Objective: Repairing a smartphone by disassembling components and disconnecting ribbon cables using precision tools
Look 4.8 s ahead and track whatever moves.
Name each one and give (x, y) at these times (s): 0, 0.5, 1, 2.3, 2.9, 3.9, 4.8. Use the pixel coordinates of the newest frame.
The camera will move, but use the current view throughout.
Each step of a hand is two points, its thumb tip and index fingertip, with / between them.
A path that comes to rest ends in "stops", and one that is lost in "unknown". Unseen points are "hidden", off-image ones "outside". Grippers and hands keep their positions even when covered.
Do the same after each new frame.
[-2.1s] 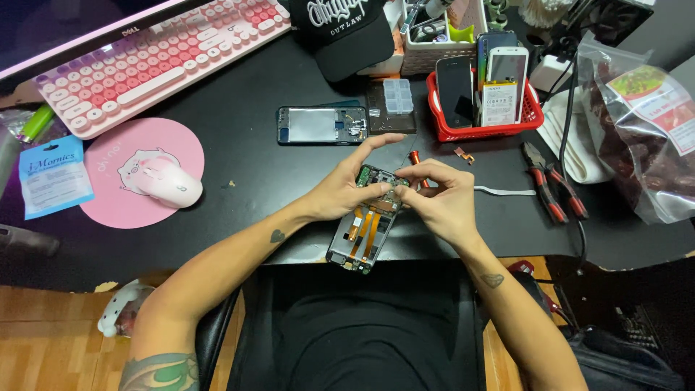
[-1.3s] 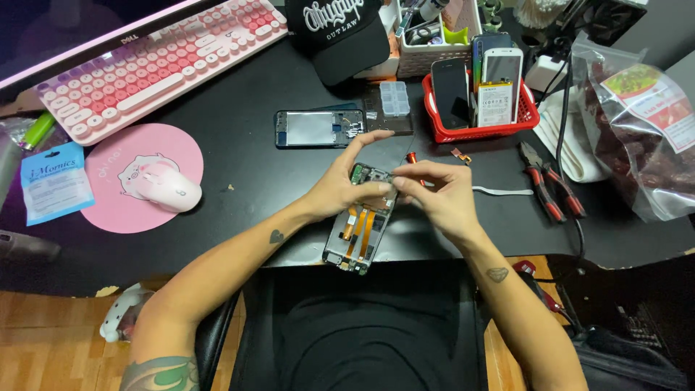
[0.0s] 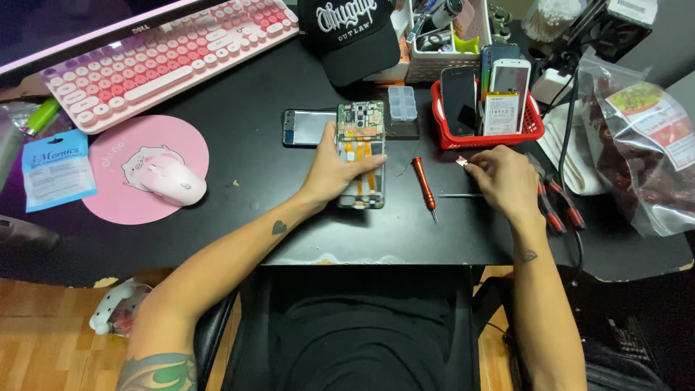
opened smartphone with orange ribbon cables: (361, 155) (389, 187) (389, 203) (394, 207) (392, 205) (399, 204) (403, 198)
small copper-colored bracket: (462, 162) (449, 154) (398, 178) (397, 182) (397, 178) stops
left hand: (387, 162)/(357, 133) (382, 180)/(376, 138) (400, 198)/(408, 153) (390, 183)/(404, 162) (380, 162)/(395, 153) (391, 180)/(403, 157) (390, 186)/(404, 149)
right hand: (469, 169)/(473, 162) (446, 158)/(451, 150) (407, 182)/(404, 167) (410, 183)/(403, 189) stops

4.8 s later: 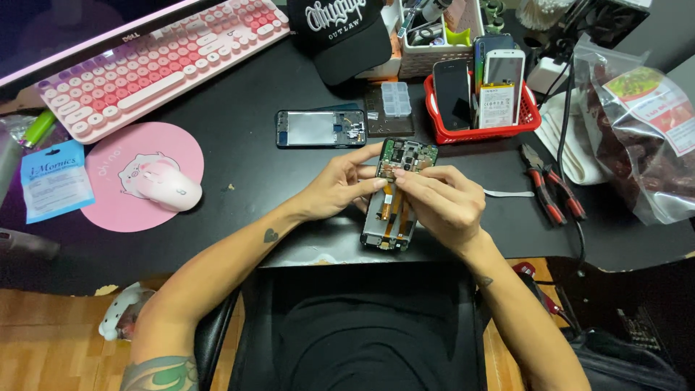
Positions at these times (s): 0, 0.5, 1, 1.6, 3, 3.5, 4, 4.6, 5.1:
opened smartphone with orange ribbon cables: (396, 195) (397, 193) (396, 191) (397, 191) (385, 175) (388, 176) (356, 152) (370, 165) (337, 158)
left hand: (383, 183)/(397, 146) (386, 184)/(396, 144) (385, 179)/(394, 146) (386, 178)/(395, 146) (382, 176)/(371, 121) (388, 191)/(368, 113) (360, 145)/(331, 99) (382, 165)/(344, 90) (357, 130)/(343, 130)

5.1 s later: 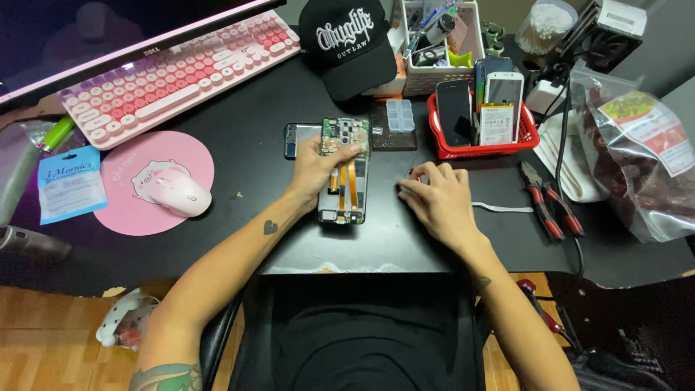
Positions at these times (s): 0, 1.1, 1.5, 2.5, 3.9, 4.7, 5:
opened smartphone with orange ribbon cables: (344, 172) (352, 180) (350, 180) (354, 182) (351, 182) (344, 173) (321, 151)
thin antenna wire: hidden (391, 179) (391, 179) hidden hidden hidden (354, 206)
left hand: (364, 145)/(350, 145) (374, 146)/(365, 155) (370, 145)/(362, 157) (374, 146)/(366, 160) (366, 147)/(361, 153) (359, 132)/(359, 133) (318, 110)/(326, 108)
right hand: (403, 194)/(403, 186) (393, 203)/(386, 191) (403, 197)/(408, 189) (404, 204)/(416, 204) (405, 161)/(406, 162) (396, 163)/(390, 155) (380, 191)/(379, 182)

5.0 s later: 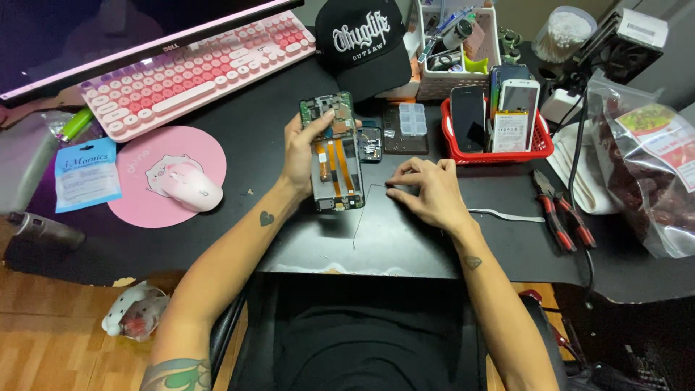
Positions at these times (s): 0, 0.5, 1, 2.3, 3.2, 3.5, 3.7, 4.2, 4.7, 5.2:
opened smartphone with orange ribbon cables: (333, 152) (351, 170) (354, 175) (358, 192) (358, 196) (360, 204) (362, 206) (358, 185) (360, 194) (363, 197)
thin antenna wire: (364, 207) (355, 234) (356, 238) (434, 172) (418, 181) (416, 174) (414, 178) (405, 183) (394, 204) (393, 207)
left hand: (333, 111)/(341, 109) (372, 134)/(370, 136) (379, 142)/(376, 144) (378, 153)/(395, 161) (384, 149)/(380, 157) (394, 160)/(390, 167) (399, 164)/(400, 172) (377, 141)/(390, 152) (395, 179)/(389, 178) (394, 179)/(396, 172)
right hand: (390, 194)/(389, 184) (387, 186)/(390, 184) (387, 189)/(388, 187) (427, 146)/(428, 142) (422, 170)/(410, 176) (429, 163)/(413, 154) (419, 170)/(418, 161) (393, 190)/(395, 187) stops

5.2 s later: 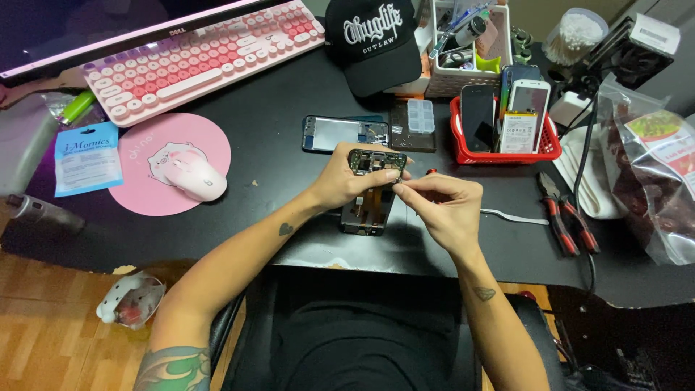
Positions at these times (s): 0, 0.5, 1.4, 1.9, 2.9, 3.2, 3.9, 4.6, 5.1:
thin antenna wire: (401, 203) (397, 205) (395, 209) (393, 210) (391, 211) (391, 212) stops
left hand: (404, 175)/(406, 168) (408, 184)/(407, 164) (406, 179)/(403, 162) (409, 176)/(403, 160) (408, 173)/(395, 175) (406, 173)/(394, 175) (407, 174)/(394, 175) (412, 177)/(397, 173) (404, 176)/(389, 170)

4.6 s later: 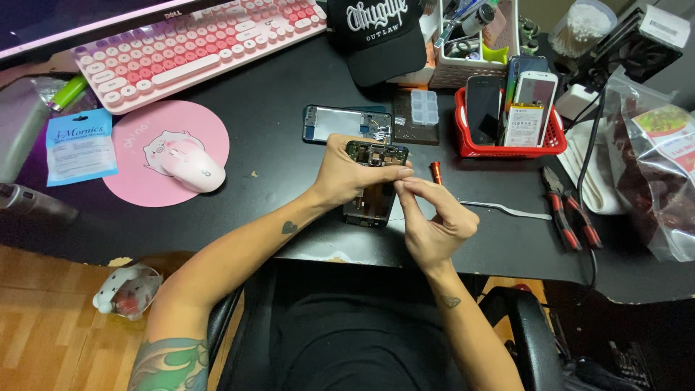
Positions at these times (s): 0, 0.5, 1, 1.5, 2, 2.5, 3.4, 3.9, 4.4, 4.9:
opened smartphone with orange ribbon cables: (372, 186) (371, 185) (360, 214) (343, 220) (354, 187) stops
thin antenna wire: (395, 206) (395, 211) (379, 239) (352, 247) (366, 241) (366, 242) hidden hidden hidden hidden
left hand: (418, 171)/(402, 166) (409, 169)/(394, 163) (401, 205)/(413, 149) (384, 232)/(411, 155) (380, 217)/(417, 143) (389, 188)/(387, 173) (384, 207)/(389, 204) (376, 205)/(374, 207) (378, 208)/(372, 213) (380, 209)/(375, 213)
right hand: (398, 180)/(403, 188) (402, 180)/(413, 175) (414, 168)/(411, 163) (394, 218)/(381, 199) (395, 217)/(389, 203) (387, 230)/(385, 226) (393, 203)/(390, 203) (399, 215)/(396, 198) (399, 213)/(397, 206) (400, 211)/(397, 210)

